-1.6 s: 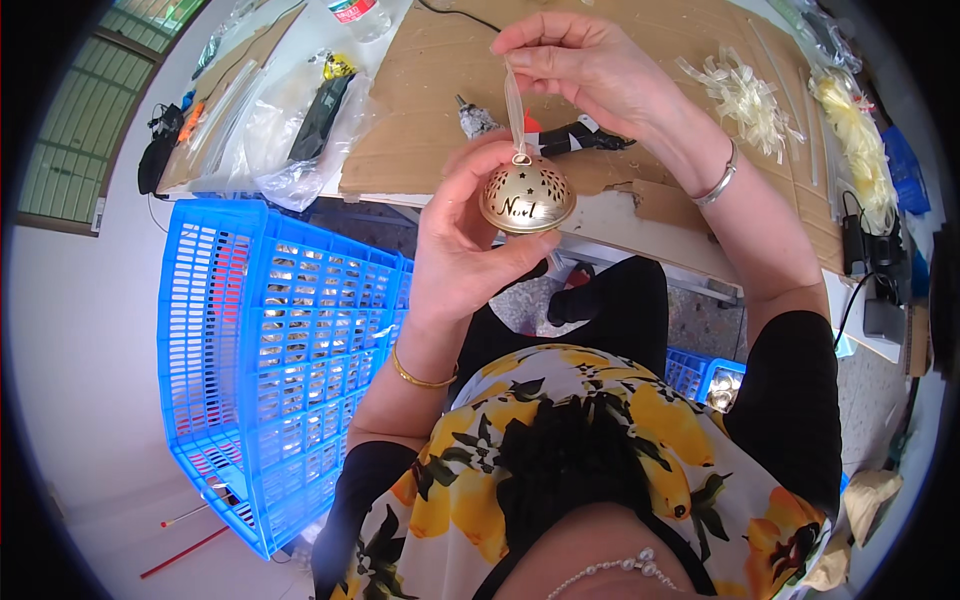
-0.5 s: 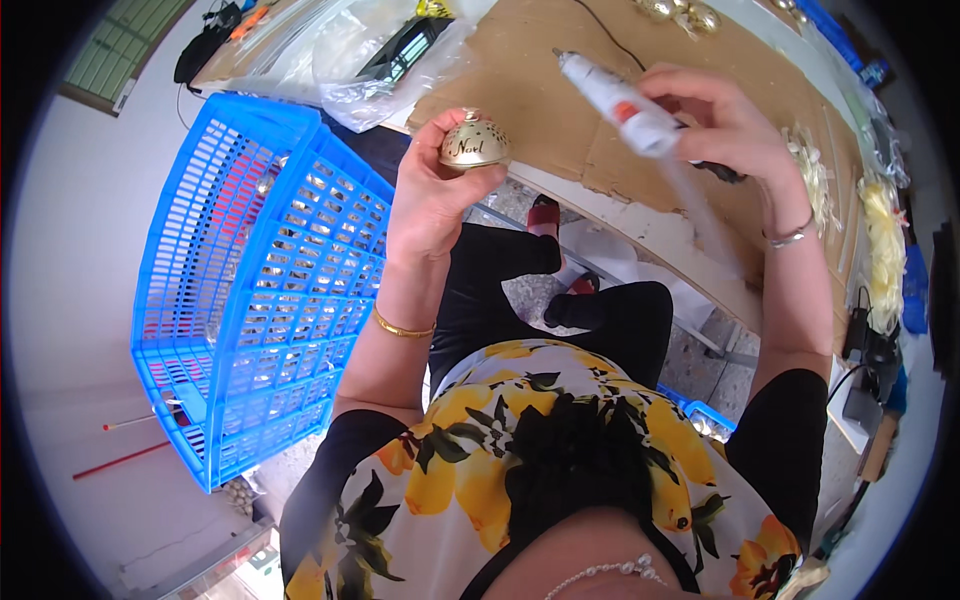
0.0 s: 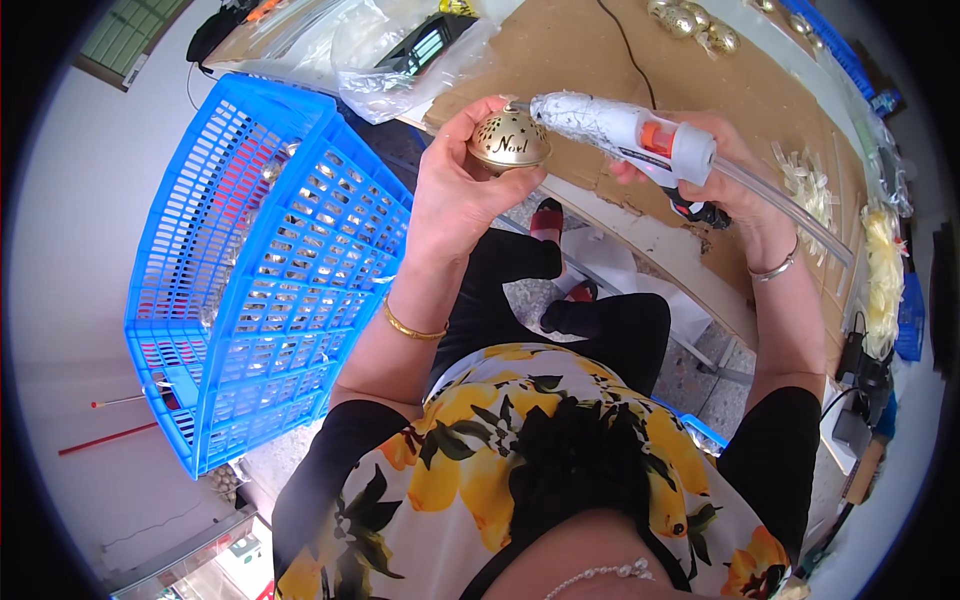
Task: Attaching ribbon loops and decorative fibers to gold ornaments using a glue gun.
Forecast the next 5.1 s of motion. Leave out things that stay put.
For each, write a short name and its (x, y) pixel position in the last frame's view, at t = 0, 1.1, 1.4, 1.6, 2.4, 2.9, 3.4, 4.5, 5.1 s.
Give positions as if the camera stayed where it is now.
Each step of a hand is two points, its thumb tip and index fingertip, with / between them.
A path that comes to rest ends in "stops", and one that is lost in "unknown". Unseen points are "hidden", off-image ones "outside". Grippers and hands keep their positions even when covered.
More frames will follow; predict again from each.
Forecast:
gold Noel bell ornament: (509, 142) (501, 137) (502, 135) (500, 136) (428, 115) (496, 87) (496, 88) (591, 153) (589, 158)
white hot glue gun: (638, 138) (632, 138) (636, 134) (631, 135) (606, 144) (633, 162) stops
left hand: (544, 173)/(512, 104) (540, 167)/(502, 101) (541, 167)/(503, 101) (541, 167)/(500, 101) (454, 132)/(427, 84) (511, 96)/(495, 57) (513, 98)/(495, 58) (606, 192)/(602, 114) (603, 193)/(607, 118)
right hand: (673, 195)/(622, 140) (672, 192)/(630, 142) (671, 188)/(635, 141) (662, 189)/(630, 141) (618, 175)/(609, 136) (852, 185)/(850, 148) (839, 245)/(840, 243) (657, 152)/(649, 135) (669, 157)/(646, 140)

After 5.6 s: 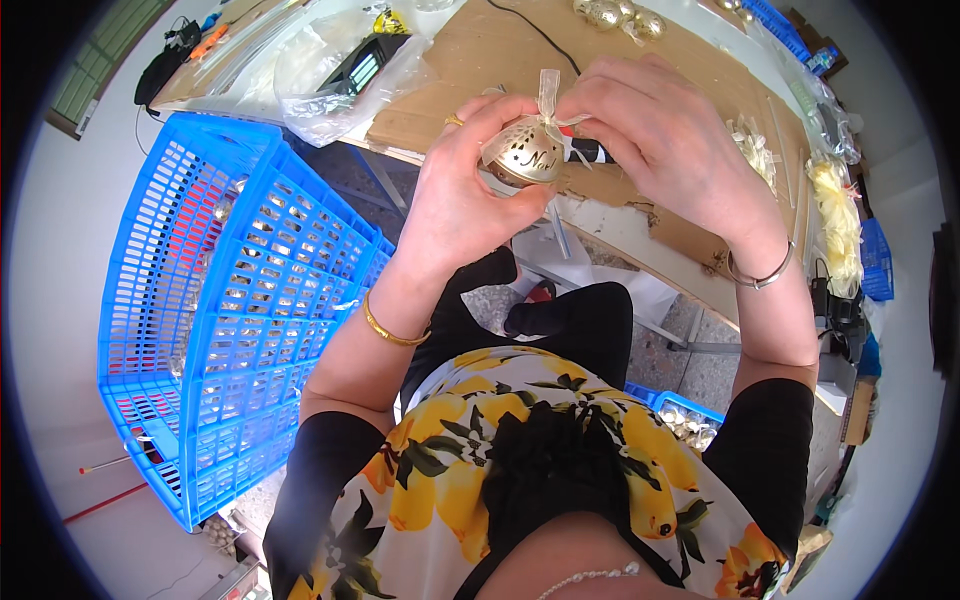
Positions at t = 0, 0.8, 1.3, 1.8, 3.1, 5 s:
gold Noel bell ornament: (523, 153) (511, 148) (504, 142) (487, 129) (821, 250) hidden
sheer cream ribbon bow: (547, 122) (526, 114) (521, 113) (541, 118) (845, 286) hidden
gold Noel bell ornament: (648, 26) (648, 26) (648, 26) (648, 26) (648, 26) (688, 33)
left hand: (543, 186)/(536, 115) (532, 178)/(513, 111) (524, 167)/(509, 94) (491, 159)/(511, 93) (689, 226)/(742, 161) (443, 70)/(460, 90)
right hand: (598, 131)/(582, 119) (614, 132)/(581, 96) (601, 149)/(567, 124) (593, 174)/(550, 139) (796, 263)/(850, 201) (690, 45)/(685, 18)

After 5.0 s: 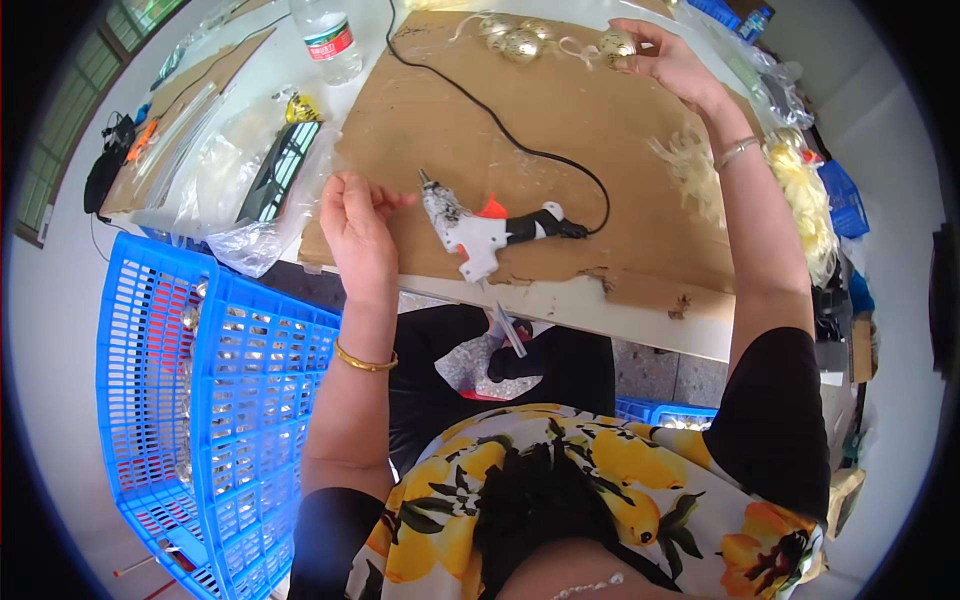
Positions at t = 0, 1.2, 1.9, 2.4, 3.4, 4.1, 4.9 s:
gold Noel bell ornament: (617, 48) (530, 142) (522, 171) (512, 187) (438, 246) (466, 265) (468, 281)
left hand: (357, 168)/(381, 185) (421, 242)/(410, 225) (374, 279)/(344, 261) (272, 279)/(220, 257) (474, 275)/(424, 213) (500, 286)/(449, 222) (499, 306)/(460, 255)
right hand: (621, 60)/(611, 28) (566, 200)/(525, 105) (549, 227)/(506, 138) (540, 247)/(491, 156) (523, 196)/(495, 184) (507, 252)/(497, 241) (530, 225)/(519, 228)

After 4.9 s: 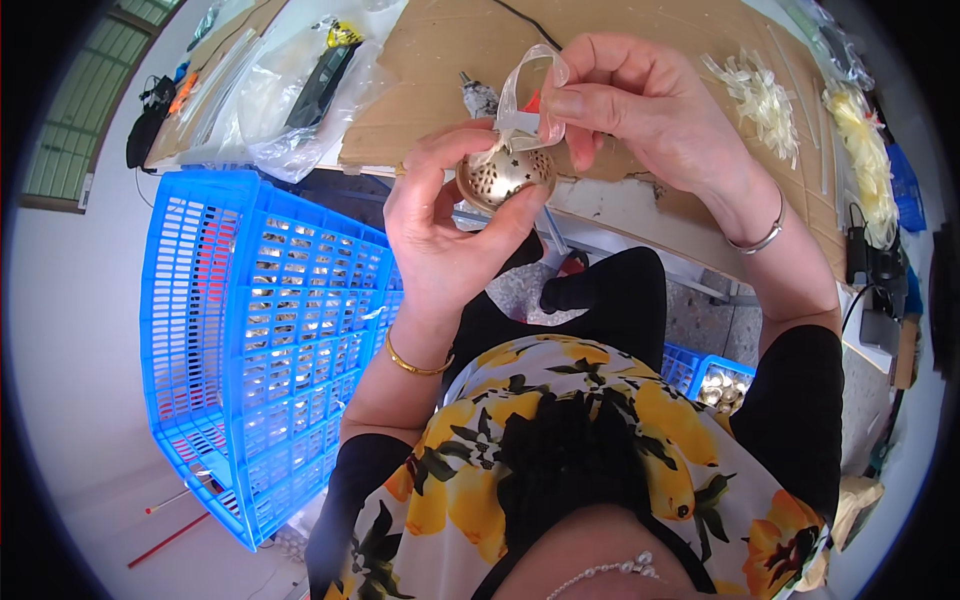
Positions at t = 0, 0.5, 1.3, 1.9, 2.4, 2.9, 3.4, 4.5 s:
white hot glue gun: (487, 105) (487, 105) (487, 105) (487, 105) (487, 105) (487, 105) (520, 127) (534, 130)
gold Noel bell ornament: (506, 172) (526, 178) (565, 202) (575, 210) (565, 229) (370, 170) (417, 177) (422, 181)
left hand: (535, 195)/(492, 134) (528, 194)/(504, 129) (572, 229)/(552, 141) (589, 270)/(572, 152) (589, 288)/(588, 178) (347, 216)/(342, 126) (422, 209)/(391, 143) (446, 220)/(397, 143)
right hand: (561, 96)/(550, 103) (565, 92)/(547, 89) (578, 31)/(564, 34) (569, 39)/(571, 22) (522, 127)/(497, 112) (593, 60)/(565, 35) (566, 149)/(533, 93) (594, 186)/(543, 126)

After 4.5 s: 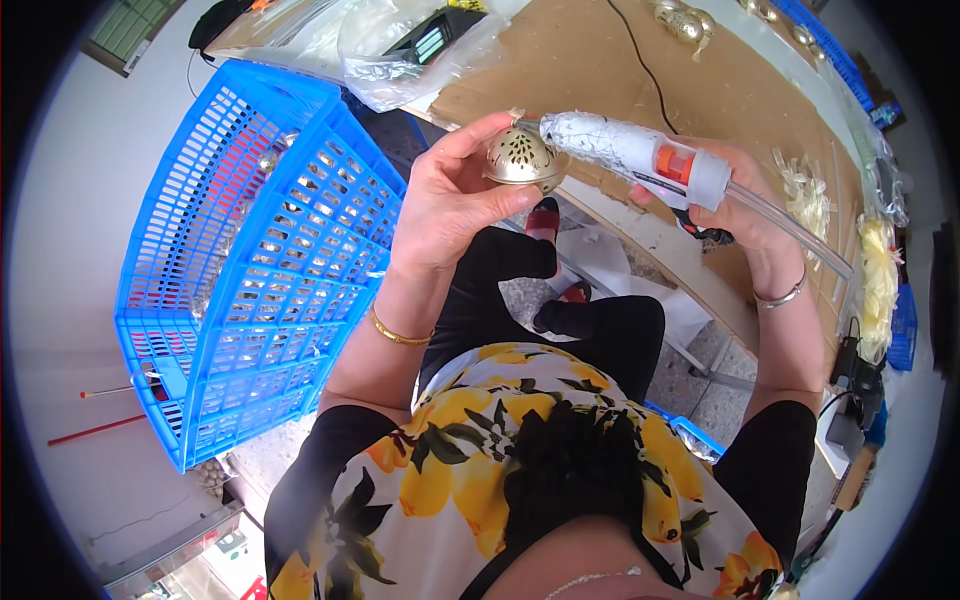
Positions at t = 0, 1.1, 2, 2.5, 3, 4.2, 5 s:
gold Noel bell ornament: (523, 157) (513, 153) (453, 113) (486, 119) (497, 125) (560, 163) (567, 170)
sheer cream ribbon bow: hidden hidden hidden hidden (833, 214) (774, 205) (780, 182)
left hand: (531, 201)/(513, 114) (521, 193)/(497, 111) (456, 137)/(430, 86) (484, 148)/(468, 86) (496, 155)/(476, 87) (551, 202)/(542, 112) (560, 215)/(560, 124)
right hand: (682, 221)/(639, 156) (676, 210)/(645, 151) (757, 110)/(752, 66) (834, 235)/(833, 224) (845, 222)/(841, 218) (810, 215)/(799, 204) (782, 170)/(783, 161)

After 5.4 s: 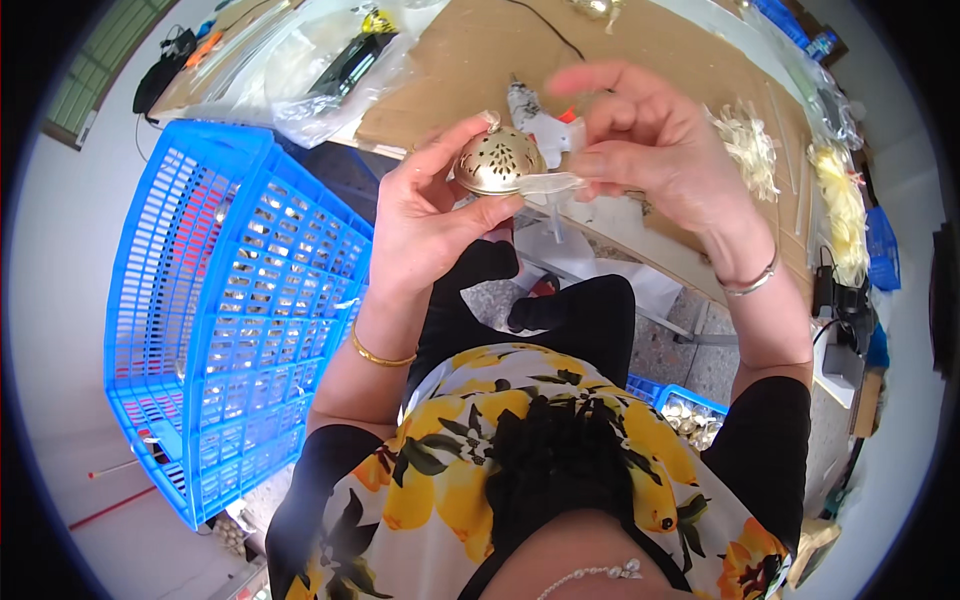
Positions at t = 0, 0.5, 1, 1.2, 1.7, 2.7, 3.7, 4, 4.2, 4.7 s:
gold Noel bell ornament: (498, 162) (479, 170) (491, 174) (491, 175) (480, 169) (468, 155) (835, 470) hidden hidden hidden
sheer cream ribbon bow: (546, 184) (497, 152) (490, 133) (490, 133) (499, 137) (467, 119) hidden hidden hidden hidden
left hand: (516, 205)/(493, 122) (507, 206)/(480, 134) (516, 212)/(489, 142) (517, 213)/(486, 142) (488, 196)/(481, 134) (497, 194)/(459, 125) (466, 77)/(475, 97) (464, 75)/(475, 89) (449, 69)/(452, 70) (448, 98)/(451, 90)
right hand: (582, 162)/(555, 93) (504, 134)/(501, 120) (505, 125)/(503, 113) (503, 127)/(503, 113) (521, 144)/(523, 132) (538, 133)/(523, 104) (840, 467)/(842, 464) (727, 497)/(724, 499) (832, 453)/(839, 452) (671, 22)/outside

